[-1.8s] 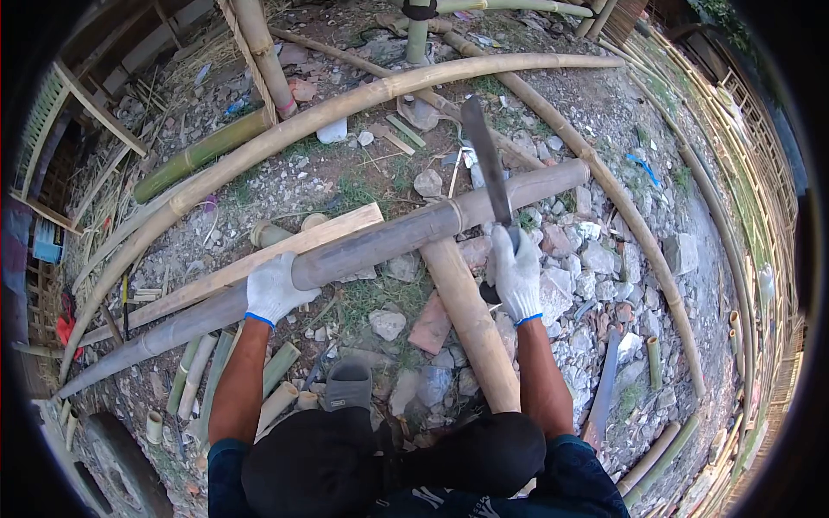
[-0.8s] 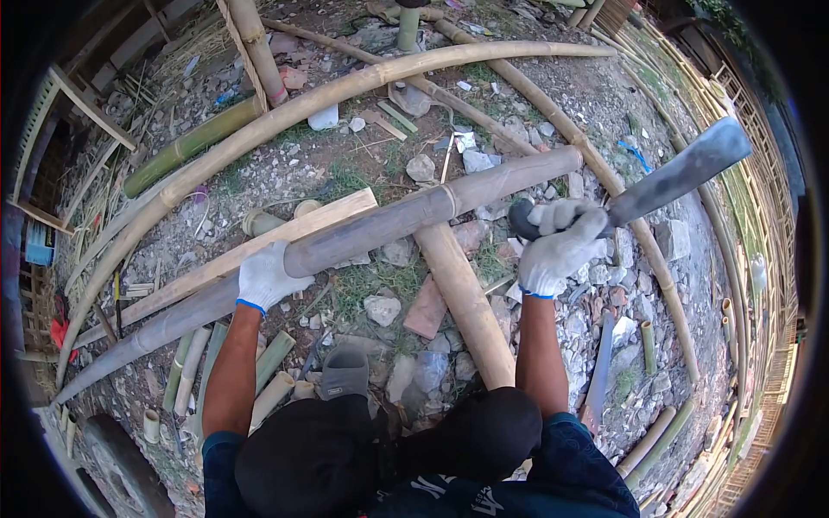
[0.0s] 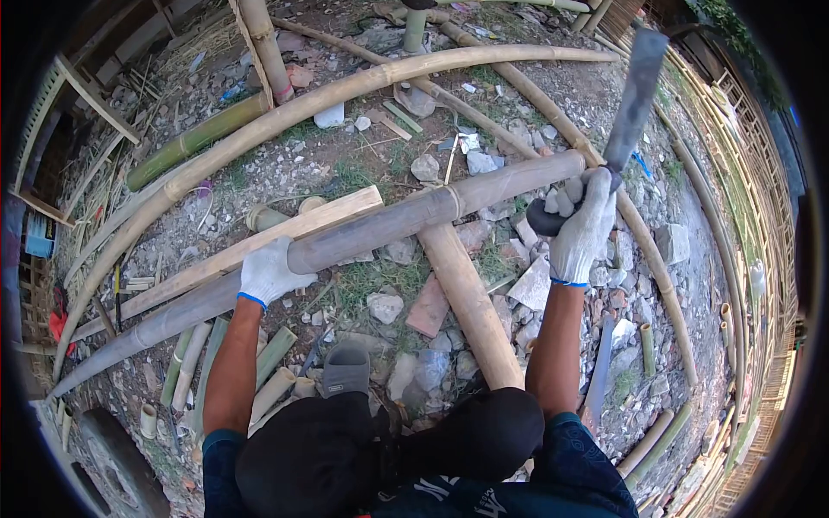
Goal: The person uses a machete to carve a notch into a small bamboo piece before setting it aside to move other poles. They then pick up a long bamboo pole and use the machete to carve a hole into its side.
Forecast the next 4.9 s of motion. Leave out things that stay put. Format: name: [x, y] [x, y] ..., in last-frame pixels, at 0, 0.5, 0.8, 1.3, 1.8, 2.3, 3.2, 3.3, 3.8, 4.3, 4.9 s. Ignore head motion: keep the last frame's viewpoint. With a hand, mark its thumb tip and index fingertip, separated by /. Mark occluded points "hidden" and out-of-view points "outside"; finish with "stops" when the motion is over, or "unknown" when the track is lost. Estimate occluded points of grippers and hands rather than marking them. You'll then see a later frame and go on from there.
machete with black handle: [628, 127] [472, 184] [508, 177] [445, 203] [474, 181] [550, 137] [595, 136] [724, 181] [706, 237] [592, 202] [487, 212]
long grey-brown bamboo pole: [341, 242] [332, 245] [334, 245] [334, 245] [334, 245] [335, 244] [332, 244] [332, 246] [333, 248] [329, 249] [320, 252]
left hand: [313, 280]/[287, 252] [296, 281]/[267, 244] [291, 289]/[265, 255] [289, 290]/[265, 257] [290, 288]/[265, 257] [288, 290]/[265, 257] [289, 289]/[265, 262] stops
right hand: [584, 182]/[569, 198] [489, 221]/[486, 236] [503, 233]/[501, 239] [480, 229]/[479, 232] [485, 227]/[493, 224] [542, 206]/[536, 204] [572, 201]/[562, 212] [631, 191]/[616, 203] [602, 201]/[590, 220] [497, 253]/[501, 257] [480, 266]/[486, 269]

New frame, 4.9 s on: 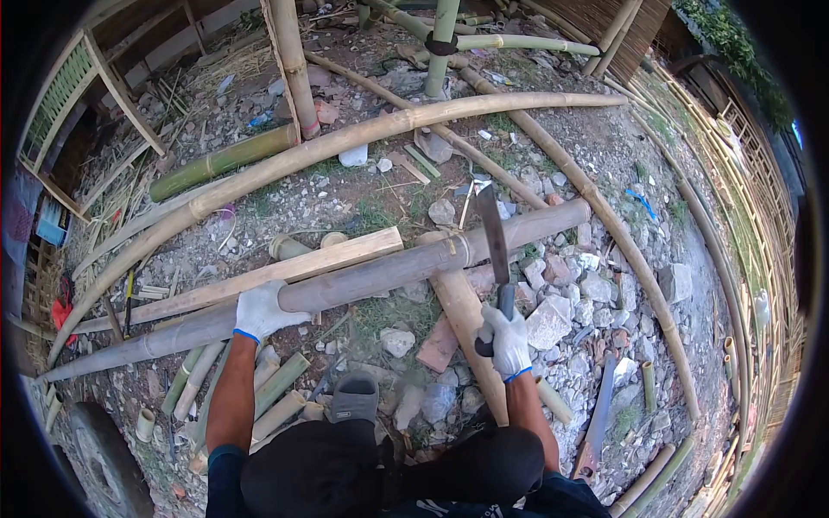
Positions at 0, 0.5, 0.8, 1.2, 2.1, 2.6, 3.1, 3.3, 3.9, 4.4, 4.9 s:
machete with black handle: [499, 256] [475, 259] [483, 240] [466, 272] [452, 267] [422, 265] [367, 258] [431, 268] [375, 251] [336, 289] [459, 268]
long grey-brown bamboo pole: [339, 285] [348, 287] [345, 291] [337, 296] [352, 289] [351, 289] [351, 289] [351, 290] stops
long pale split bamboo plank: [240, 284] [240, 284] [240, 284] [245, 272] [229, 239] stops
left hand: [307, 322]/[284, 293] [306, 327]/[285, 294] [307, 325]/[287, 293] [287, 268]/[282, 241] [301, 328]/[282, 292] [301, 329]/[283, 294] [303, 328]/[284, 295] [303, 328]/[285, 295] stops
right hand: [490, 305]/[495, 309] [472, 316]/[475, 315] [488, 308]/[503, 302] [472, 328]/[488, 319] [454, 321]/[469, 313] [449, 318]/[464, 313] [420, 337]/[441, 316] [445, 334]/[461, 321] [426, 327]/[444, 314] [431, 340]/[449, 320] [461, 322]/[478, 313]

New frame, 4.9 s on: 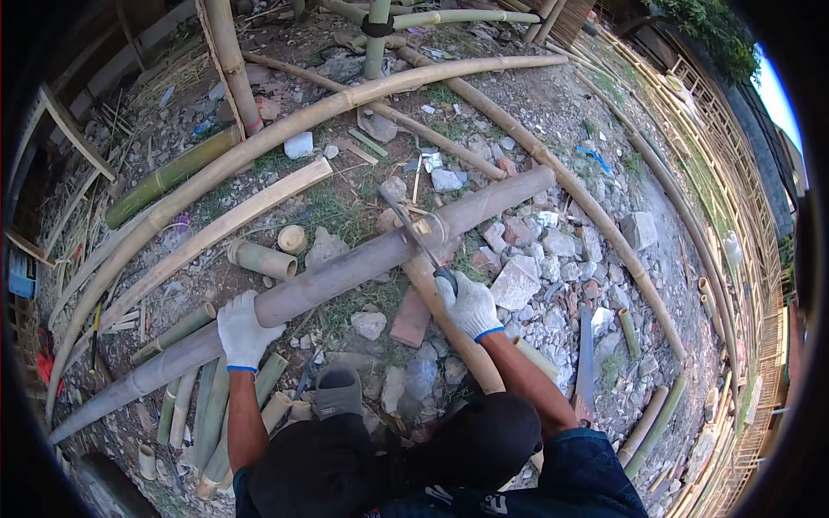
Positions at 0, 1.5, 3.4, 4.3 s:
machete with black handle: [417, 240] [339, 272] [440, 238] [548, 244]
right hand: [428, 293]/[444, 281] [424, 307]/[437, 292] [473, 268]/[471, 272] [533, 286]/[545, 287]

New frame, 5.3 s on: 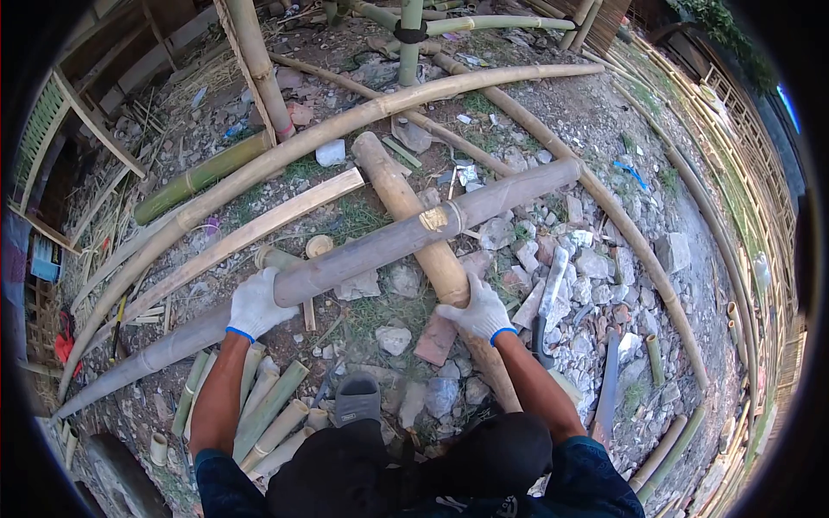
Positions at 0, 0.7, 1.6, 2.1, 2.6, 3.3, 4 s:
machete with black handle: [549, 300] [552, 290] [389, 223] [348, 209] [290, 206] [382, 204] [428, 216]
left hand: [296, 309]/[277, 278] [296, 302]/[278, 270] [297, 299]/[275, 273] [300, 299]/[275, 275] [301, 297]/[278, 272] stops
right hand: [444, 303]/[471, 266] [533, 321]/[559, 307] [412, 267]/[435, 258] [398, 267]/[414, 259] [385, 268]/[402, 253] [415, 253]/[432, 247] [449, 251]/[462, 260]

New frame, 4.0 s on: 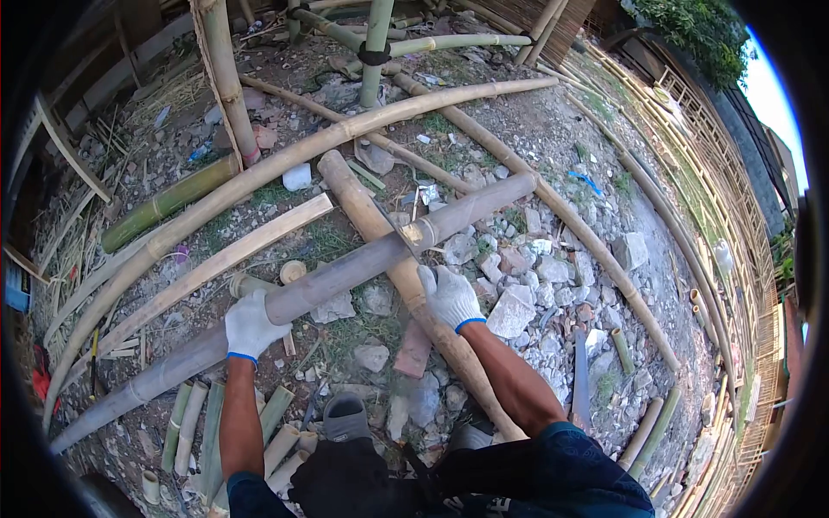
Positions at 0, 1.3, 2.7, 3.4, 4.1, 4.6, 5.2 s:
machete with black handle: [403, 240] [592, 156] [546, 199] [525, 172] [428, 244] [459, 211] [573, 191]
right hand: [422, 271]/[434, 277] [570, 195]/[548, 196] [514, 244]/[495, 244] [514, 221]/[510, 230] [442, 275]/[452, 268] [464, 258]/[473, 255] [507, 238]/[500, 238]

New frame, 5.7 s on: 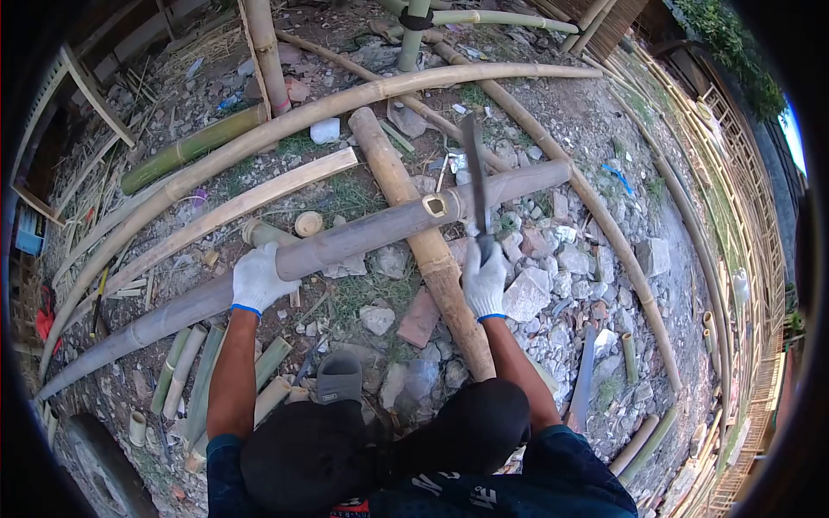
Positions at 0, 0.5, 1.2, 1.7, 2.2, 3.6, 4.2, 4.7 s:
machete with black handle: [478, 197] [453, 210] [455, 162] [488, 162] [431, 207] [435, 161] [436, 219] [433, 212]
right hand: [478, 243]/[484, 240] [464, 250]/[474, 249] [456, 254]/[481, 237] [472, 256]/[473, 241] [450, 252]/[453, 248] [461, 235]/[462, 236] [449, 253]/[454, 249] [452, 250]/[457, 250]

